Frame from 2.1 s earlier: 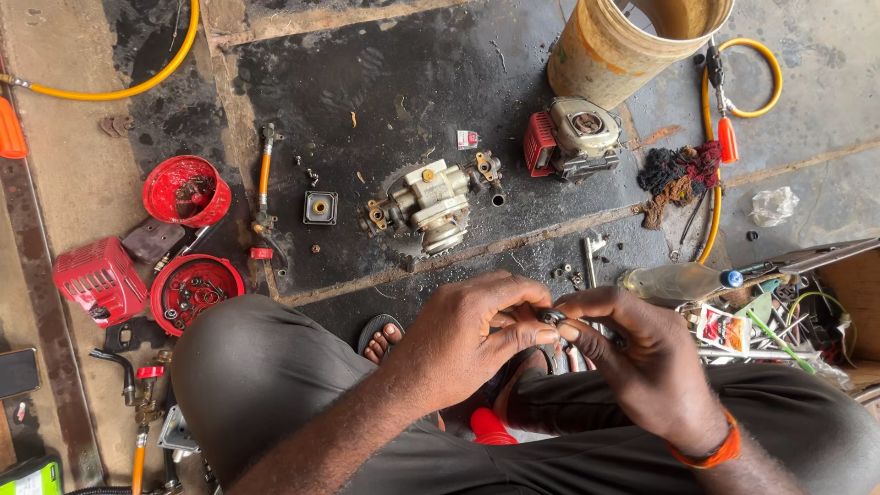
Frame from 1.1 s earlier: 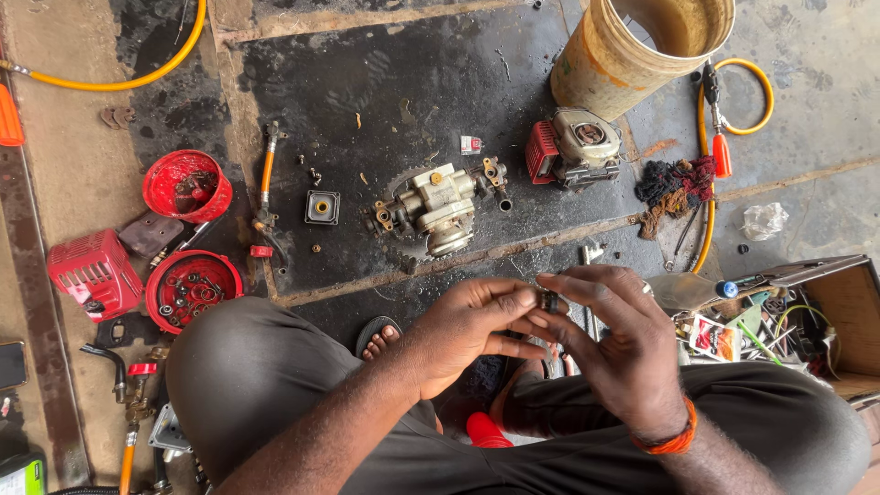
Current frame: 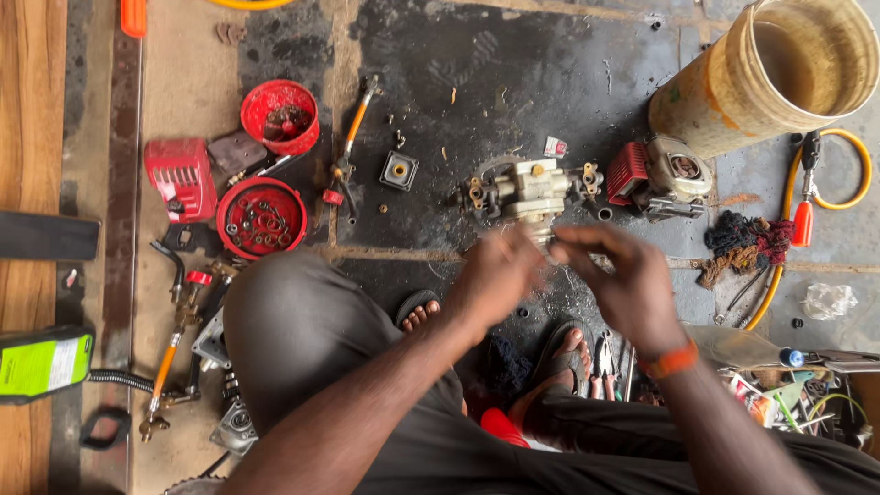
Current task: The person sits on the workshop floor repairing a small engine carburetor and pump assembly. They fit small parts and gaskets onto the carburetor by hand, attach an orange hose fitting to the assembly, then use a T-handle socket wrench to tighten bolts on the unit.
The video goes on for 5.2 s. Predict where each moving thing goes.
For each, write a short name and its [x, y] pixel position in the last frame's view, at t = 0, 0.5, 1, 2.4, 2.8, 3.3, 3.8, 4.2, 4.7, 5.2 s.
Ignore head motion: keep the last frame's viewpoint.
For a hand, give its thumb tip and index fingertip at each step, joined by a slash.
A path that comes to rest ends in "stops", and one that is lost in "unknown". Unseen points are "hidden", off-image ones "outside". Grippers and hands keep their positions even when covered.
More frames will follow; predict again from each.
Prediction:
left hand: [532, 237]/[542, 252] [471, 218]/[464, 215] [435, 155]/[436, 166] [430, 186]/[420, 178] [431, 199]/[420, 190] [433, 204]/[427, 200] [447, 199]/[446, 207] [474, 209]/[462, 220] [430, 258]/[401, 261] [491, 211]/[466, 200]
right hand: [557, 259]/[561, 236] [499, 222]/[498, 206] [446, 175]/[448, 166] [440, 185]/[443, 179] [438, 207]/[444, 195] [438, 215]/[440, 205] [457, 207]/[454, 203] [457, 208]/[459, 206] [533, 358]/[528, 309] outside

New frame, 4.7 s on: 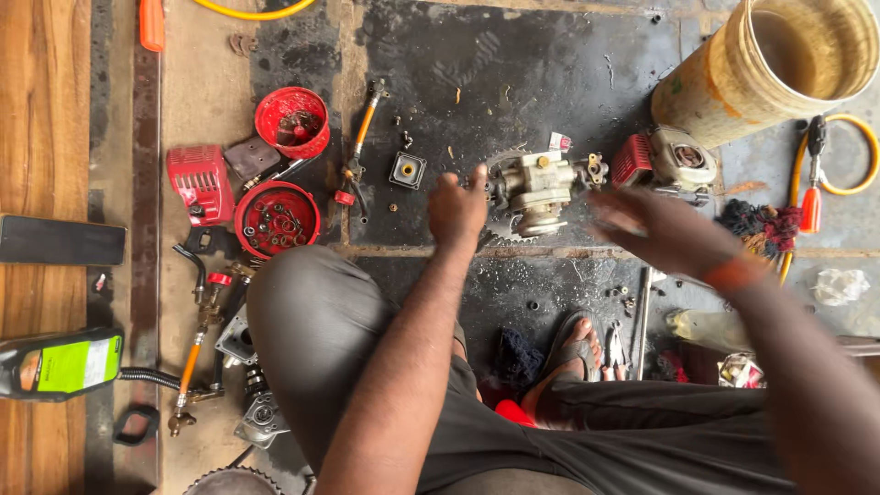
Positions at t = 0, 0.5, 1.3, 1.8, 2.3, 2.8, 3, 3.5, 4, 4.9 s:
small metal ring: hidden hidden hidden hidden [663, 136] [608, 102] [588, 90] [563, 105] [569, 106] [554, 151]
left hand: [486, 163]/[453, 174] [552, 97]/[525, 94] [479, 240]/[460, 185] [588, 162]/[567, 136] [641, 136]/[639, 144] [575, 99]/[576, 109] [574, 93]/[579, 105] [562, 119]/[554, 109] [564, 118]/[559, 109] [544, 156]/[535, 158]
right hand: [600, 234]/[591, 194] outside [695, 260]/[697, 253] [724, 236]/[725, 233] [671, 142]/[679, 115] [589, 96]/[592, 69] [590, 94]/[596, 68] [568, 126]/[573, 91] [572, 119]/[577, 92] [566, 150]/[558, 138]

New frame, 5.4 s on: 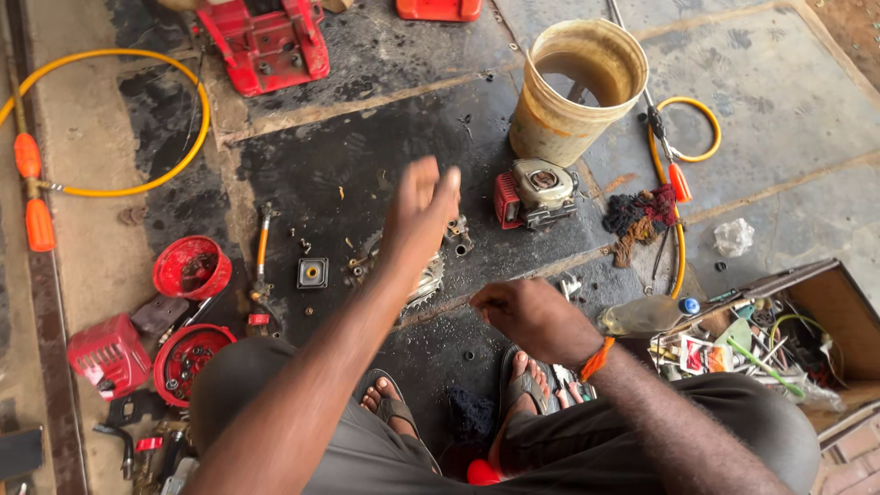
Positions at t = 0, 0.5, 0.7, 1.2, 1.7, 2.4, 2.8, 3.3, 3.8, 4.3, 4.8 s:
small metal ring: hidden hidden hidden [199, 42] outside outside outside outside [208, 5] outside [181, 6]
small metal washer: hidden hidden hidden [183, 48] [163, 31] hidden hidden hidden hidden hidden hidden
left hand: [451, 173]/[438, 183] [350, 201]/[412, 224] [276, 137]/[337, 160] outside outside outside outside/[191, 4] outside/[198, 11] outside/[207, 3] outside/[196, 10] [161, 2]/[183, 14]
right hand: [485, 314]/[474, 305] [376, 279]/[360, 247] [285, 207]/[258, 167] [204, 0]/outside outside outside outside [221, 4]/[223, 4] outside/[233, 12] [253, 6]/[249, 16] outside/[263, 9]

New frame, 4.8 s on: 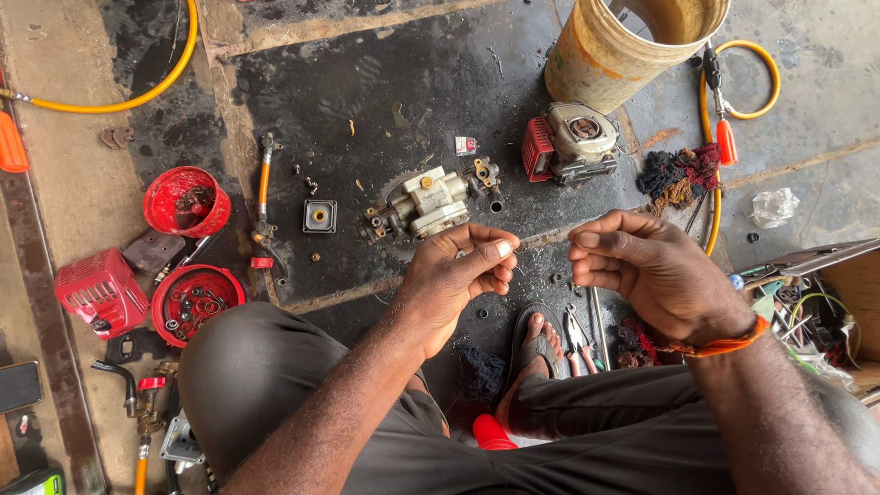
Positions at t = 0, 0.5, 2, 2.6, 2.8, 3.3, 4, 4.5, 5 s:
small metal ring: [518, 247] [518, 246] [517, 258] [509, 256] [507, 255] [512, 265] [518, 268] [523, 271] [532, 267]
small metal washer: hidden hidden [489, 278] [484, 283] [502, 275] [549, 254] hidden hidden hidden
left hand: [504, 247]/[511, 247] [503, 243]/[510, 245] [501, 244]/[534, 242] [493, 244]/[523, 237] [495, 248]/[522, 240] [497, 254]/[526, 252] [519, 262]/[540, 250] [512, 270]/[517, 235] [524, 276]/[534, 273]
right hand: [602, 233]/[582, 237] [612, 225]/[593, 228] [534, 274]/[530, 238] [492, 304]/[491, 280] [508, 302]/[508, 285] [579, 254]/[555, 244] [548, 272]/[535, 264] [538, 275]/[529, 267] [553, 269]/[546, 264]

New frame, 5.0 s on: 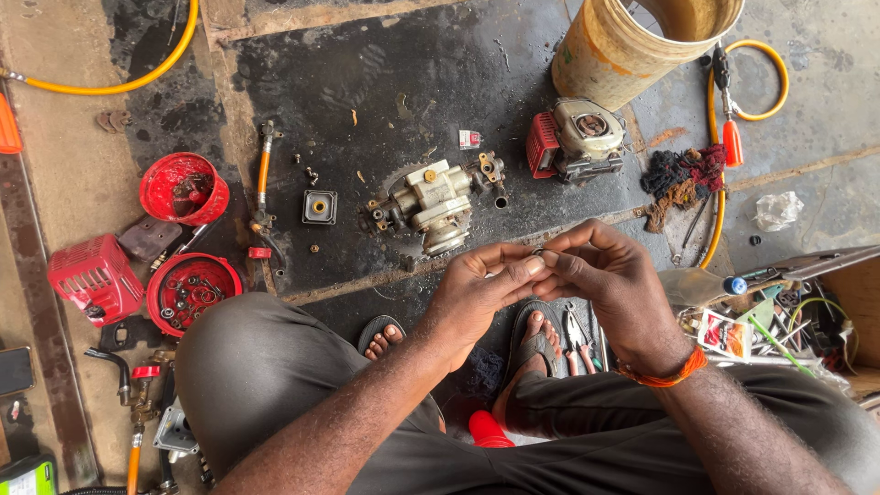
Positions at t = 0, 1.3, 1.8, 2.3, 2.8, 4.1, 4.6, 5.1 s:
small metal ring: [538, 256] [514, 252] [509, 247] hidden hidden hidden hidden hidden
left hand: [529, 264]/[540, 262] [507, 255]/[519, 260] [500, 250]/[515, 256] [482, 233]/[504, 248] [461, 220]/[484, 232] [208, 185]/[224, 165] [124, 105]/[170, 112] outside/[21, 57]
right hand: [560, 258]/[553, 253] [531, 271]/[526, 250] [525, 279]/[513, 251] [501, 263]/[497, 242] [484, 250]/[479, 220] [643, 446]/outside [640, 379]/[653, 404] [485, 169]/[489, 136]

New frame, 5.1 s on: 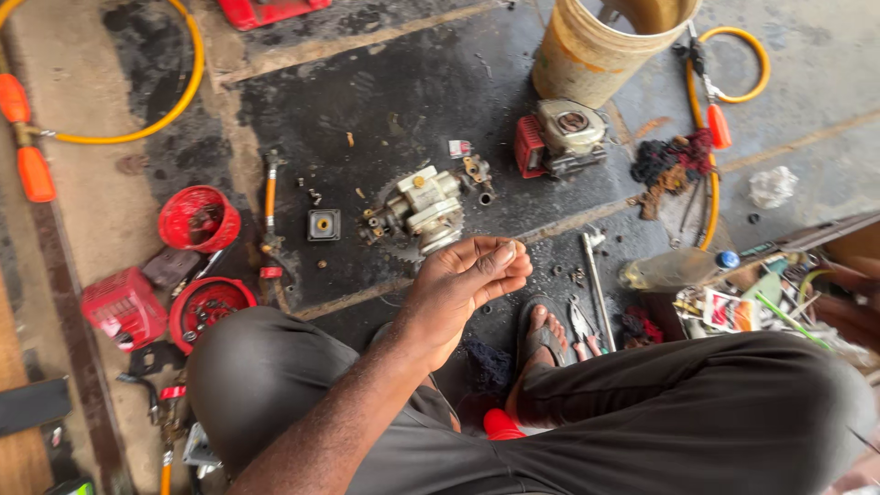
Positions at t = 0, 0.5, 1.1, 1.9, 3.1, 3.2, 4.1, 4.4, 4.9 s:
small black rubber seal: hidden [465, 220] [456, 200] [466, 219] [444, 184] [438, 184] [448, 216] [444, 214] [437, 212]
left hand: [505, 250]/[519, 258] [462, 236]/[484, 239] [444, 200]/[464, 211] [452, 224]/[458, 204] [441, 190]/[441, 189] [434, 186]/[444, 187] [435, 212]/[458, 226] [438, 212]/[453, 216] [422, 207]/[438, 199]
right hand: [829, 297]/[815, 269] [478, 235]/[470, 205] [453, 218]/[453, 180] [486, 239]/[484, 223] [473, 200]/[464, 193] [478, 204]/[475, 185] [441, 236]/[436, 194] [439, 228]/[434, 191] [450, 222]/[451, 211]

